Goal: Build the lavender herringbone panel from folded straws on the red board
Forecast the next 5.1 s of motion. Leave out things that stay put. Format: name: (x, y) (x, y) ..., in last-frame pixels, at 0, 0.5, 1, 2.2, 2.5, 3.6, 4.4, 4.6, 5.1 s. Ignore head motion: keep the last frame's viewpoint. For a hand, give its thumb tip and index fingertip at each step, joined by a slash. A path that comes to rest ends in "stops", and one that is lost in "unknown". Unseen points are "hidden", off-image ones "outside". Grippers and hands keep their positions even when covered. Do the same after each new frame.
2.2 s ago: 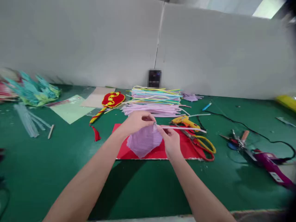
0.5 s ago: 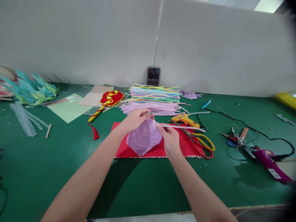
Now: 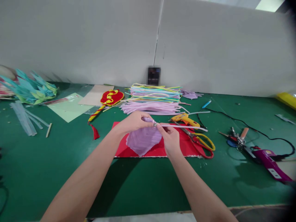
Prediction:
lavender herringbone panel: (144, 138) (144, 137) (144, 136) (144, 135) (143, 136) (140, 136) (137, 128) (136, 129) (140, 138)
lavender pipe cleaner: (183, 126) (183, 127) (185, 128) (189, 131) (189, 129) (178, 122) (178, 114) (178, 114) (181, 115)
red and yellow scissors: (195, 139) (195, 139) (195, 139) (195, 139) (195, 139) (193, 136) (210, 146) (199, 149) (185, 153)
left hand: (156, 124)/(154, 124) (153, 122)/(153, 122) (153, 121)/(153, 121) (151, 120)/(151, 119) (153, 122)/(152, 122) (149, 121)/(148, 121) (143, 115)/(142, 114) (142, 115)/(141, 114) (149, 120)/(147, 119)
right hand: (158, 125)/(157, 124) (160, 124)/(157, 123) (161, 124)/(160, 123) (160, 125)/(161, 125) (160, 125)/(161, 124) (198, 144)/(196, 136) (202, 149)/(208, 150) (194, 155)/(193, 146) (177, 156)/(189, 159)

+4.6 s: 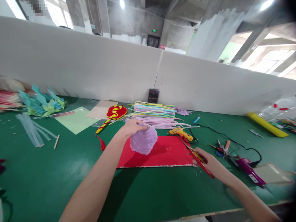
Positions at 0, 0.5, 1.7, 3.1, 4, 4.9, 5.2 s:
lavender herringbone panel: (144, 139) (148, 147) (152, 153) (151, 148) (152, 155) stops
lavender pipe cleaner: (176, 128) (178, 129) (188, 141) (176, 142) stops
red and yellow scissors: (195, 155) (185, 158) (181, 158) (173, 154) (182, 153) (193, 152) (193, 152)
yellow hot glue gun: (179, 132) (179, 132) (179, 132) (179, 132) (179, 132) (181, 131) (198, 119)
left hand: (149, 128)/(147, 127) (156, 132)/(153, 131) (161, 140)/(159, 140) (160, 137)/(157, 136) (154, 139)/(151, 140) (153, 141)/(152, 142) (152, 141)/(152, 142)
right hand: (191, 161)/(189, 155) (179, 161)/(187, 164) (174, 160)/(183, 164) (175, 158)/(176, 154) (186, 158)/(184, 147) (186, 132)/(186, 135) (201, 125)/(199, 127)

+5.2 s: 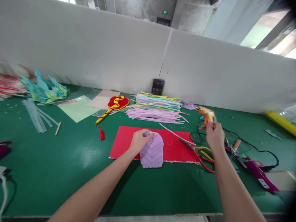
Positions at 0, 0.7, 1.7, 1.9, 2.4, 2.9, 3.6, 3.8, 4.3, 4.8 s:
yellow hot glue gun: (207, 114) (178, 124) (175, 126) (172, 127) (172, 128) (171, 128) (170, 129) (168, 128) stops
left hand: (152, 135)/(152, 135) (153, 137)/(153, 135) (149, 138)/(150, 134) (149, 138)/(150, 134) (149, 138)/(150, 135) (149, 137)/(150, 135) (147, 140)/(147, 134) stops
right hand: (210, 121)/(206, 123) (171, 132)/(180, 129) (170, 134)/(177, 132) (169, 135)/(176, 132) (169, 136)/(175, 132) (169, 136)/(174, 132) (170, 137)/(175, 130) (170, 137)/(173, 130) (169, 137)/(170, 130) (170, 138)/(170, 130)

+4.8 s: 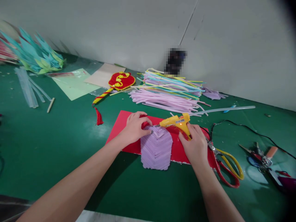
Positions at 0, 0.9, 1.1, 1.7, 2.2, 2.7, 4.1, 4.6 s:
yellow hot glue gun: (179, 122) (179, 122) (179, 122) (179, 122) (181, 123) (183, 124) (200, 124) (201, 124)
left hand: (151, 131)/(151, 126) (150, 131)/(151, 127) (151, 132)/(151, 126) (151, 132)/(151, 127) (151, 132)/(151, 127) (150, 132)/(151, 126) (151, 134)/(152, 129) (150, 119)/(151, 121)
right hand: (182, 133)/(184, 124) (183, 132)/(183, 124) (183, 132)/(184, 124) (184, 133)/(183, 124) (186, 134)/(186, 125) (188, 134)/(188, 125) (198, 129)/(207, 127) (167, 139)/(164, 137)

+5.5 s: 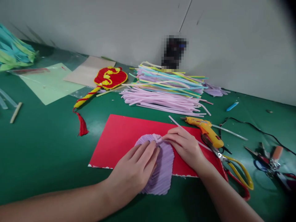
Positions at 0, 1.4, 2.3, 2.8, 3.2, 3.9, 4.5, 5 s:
left hand: (151, 163)/(159, 151) (153, 160)/(158, 146) (153, 160)/(157, 145) stops
right hand: (169, 140)/(162, 139) (168, 140)/(160, 138) (171, 151)/(166, 138) (167, 156)/(160, 142) (169, 157)/(159, 143) stops

